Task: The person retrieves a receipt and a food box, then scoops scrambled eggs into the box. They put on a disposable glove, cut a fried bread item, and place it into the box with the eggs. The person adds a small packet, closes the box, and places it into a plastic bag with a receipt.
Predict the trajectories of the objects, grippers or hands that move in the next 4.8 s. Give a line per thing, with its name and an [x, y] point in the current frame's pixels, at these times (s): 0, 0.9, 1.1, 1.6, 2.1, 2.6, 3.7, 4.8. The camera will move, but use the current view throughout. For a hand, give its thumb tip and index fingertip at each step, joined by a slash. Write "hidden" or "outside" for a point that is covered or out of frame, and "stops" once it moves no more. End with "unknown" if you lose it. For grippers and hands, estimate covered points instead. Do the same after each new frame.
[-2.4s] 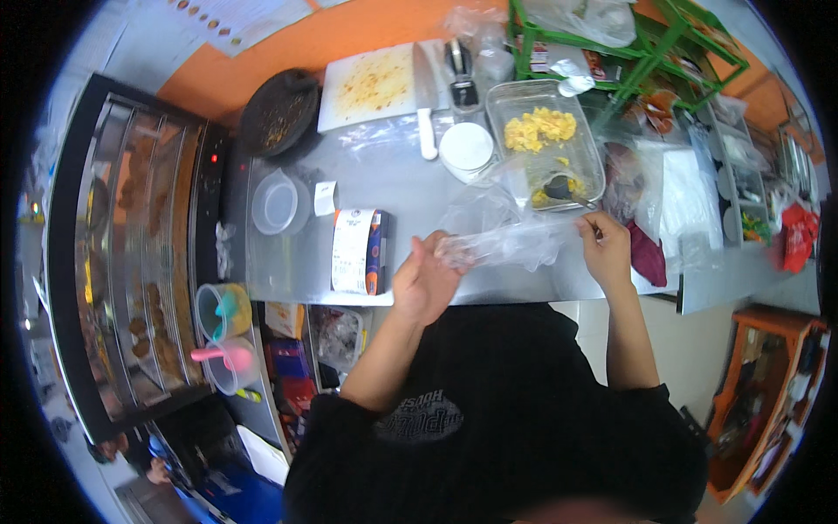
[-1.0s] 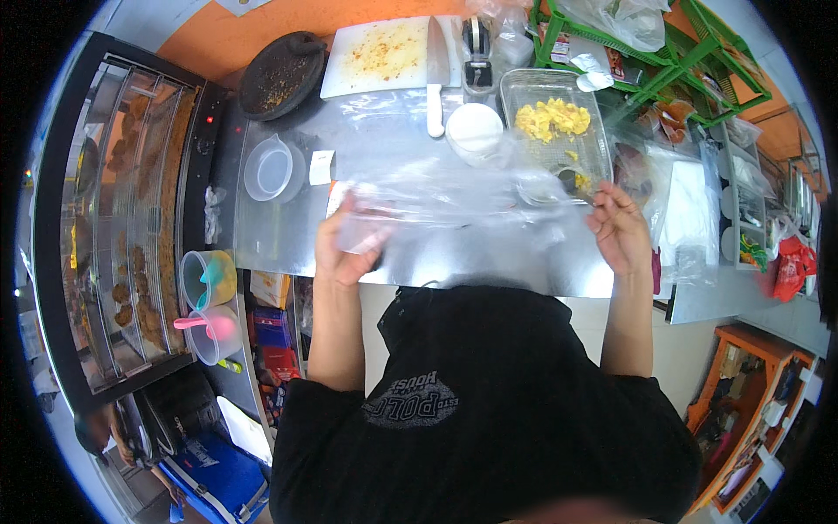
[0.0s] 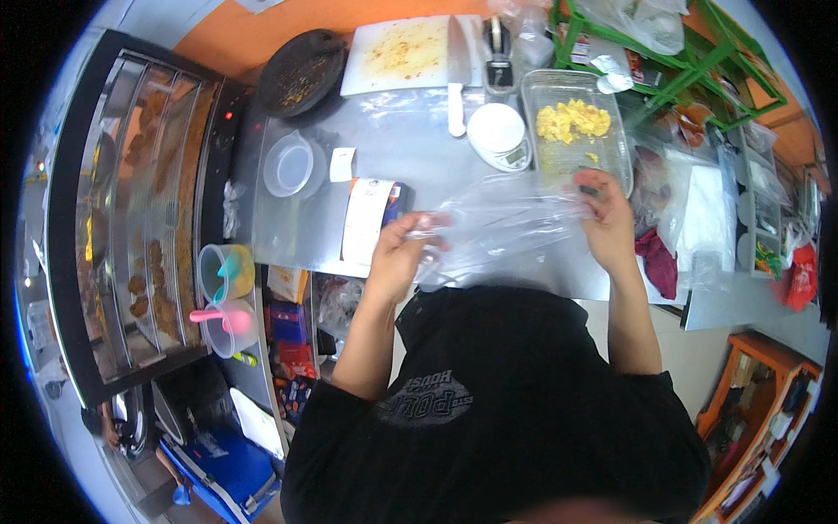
clear plastic carrier bag: [500, 229] [488, 247] [492, 249] [488, 251] [484, 253] [483, 256] [473, 243] [324, 294]
crumpled clear plastic wrapper: [526, 8] [526, 8] [526, 8] [526, 8] [526, 8] [505, 4] hidden hidden
left hand: [427, 243]/[443, 224] [430, 250]/[433, 221] [459, 254]/[453, 236] [438, 274]/[435, 227] [439, 274]/[425, 228] [440, 275]/[437, 257] [458, 276]/[429, 228] [322, 331]/[300, 312]
right hand: [585, 218]/[584, 180] [540, 247]/[555, 220] [528, 264]/[547, 224] [528, 270]/[534, 232] [636, 494]/outside [517, 17]/[515, 6] [493, 257]/[489, 248] [267, 93]/[267, 86]

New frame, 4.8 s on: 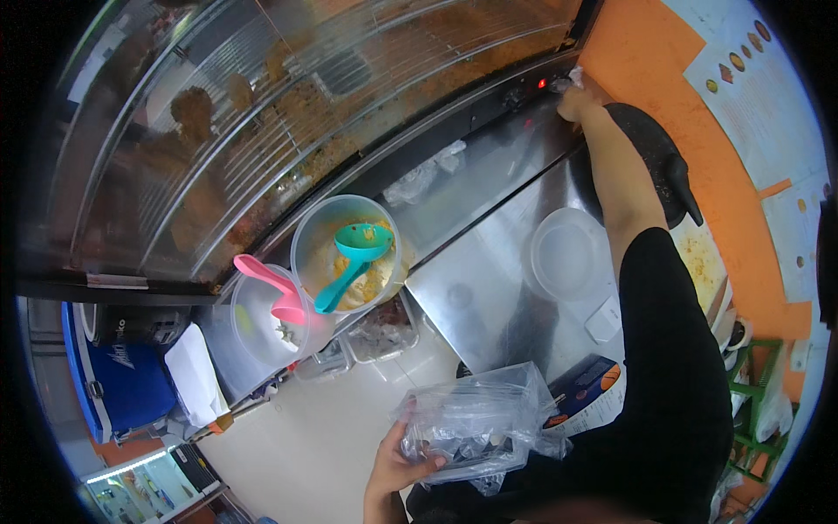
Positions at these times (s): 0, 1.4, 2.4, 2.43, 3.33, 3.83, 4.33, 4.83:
clear plastic carrier bag: [478, 423] [598, 506] [567, 472] [568, 471] [582, 477] [586, 478] [584, 454] [584, 477]
blue and orange food box: [580, 389] [580, 389] [580, 389] [580, 389] [580, 389] [566, 404] [601, 385] [622, 439]
long white receipt: [600, 411] [600, 411] [600, 411] [638, 367] [617, 423] [569, 446] [618, 441] [651, 476]
left hand: [447, 461]/[414, 399] outside/[576, 491] [525, 491]/[537, 447] [524, 490]/[537, 446] [535, 496]/[564, 456] [538, 500]/[562, 460] [542, 485]/[560, 433] [570, 488]/[599, 431]
right hand: [566, 105]/[566, 95] [722, 399]/[730, 391] [600, 389]/[600, 338] [613, 366]/[628, 315] [613, 397]/[619, 381] [587, 432]/[576, 409] [605, 424]/[616, 391] [596, 476]/[639, 445]

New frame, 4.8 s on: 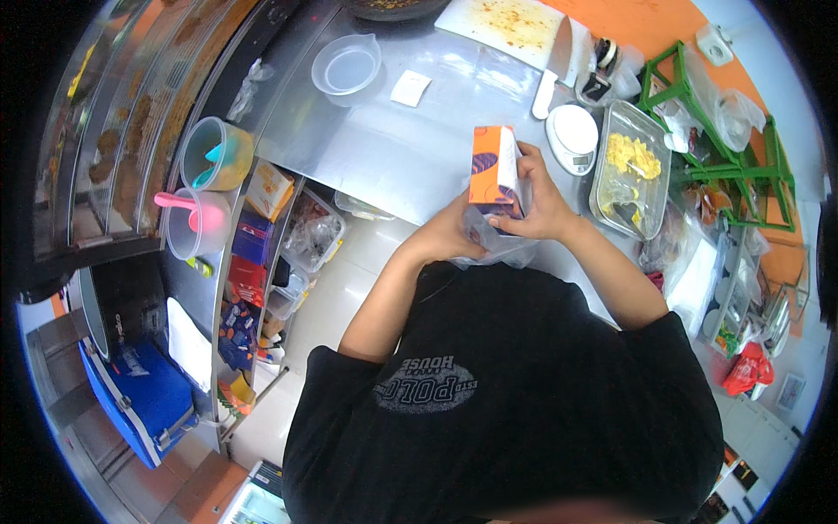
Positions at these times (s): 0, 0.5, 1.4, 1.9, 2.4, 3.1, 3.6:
clear plastic carrier bag: [498, 240] [467, 224] [503, 205] [534, 184] [525, 180] [533, 201] [545, 188]
blue and orange food box: [495, 172] [517, 223] [550, 205] [567, 192] [568, 182] [533, 185] [507, 183]
long white receipt: [508, 164] [522, 228] [524, 206] [564, 197] [563, 190] [544, 168] [503, 183]
left hand: [483, 255]/[481, 185] [457, 185]/[449, 179] [507, 180]/[509, 162] [519, 209]/[503, 159] [490, 189]/[489, 163] [537, 200]/[505, 120] [566, 193]/[571, 165]
right hand: [495, 224]/[508, 162] [531, 257]/[499, 213] [534, 236]/[519, 183] [560, 188]/[569, 120] [563, 176]/[588, 114] [530, 206]/[549, 142] [510, 211]/[513, 172]

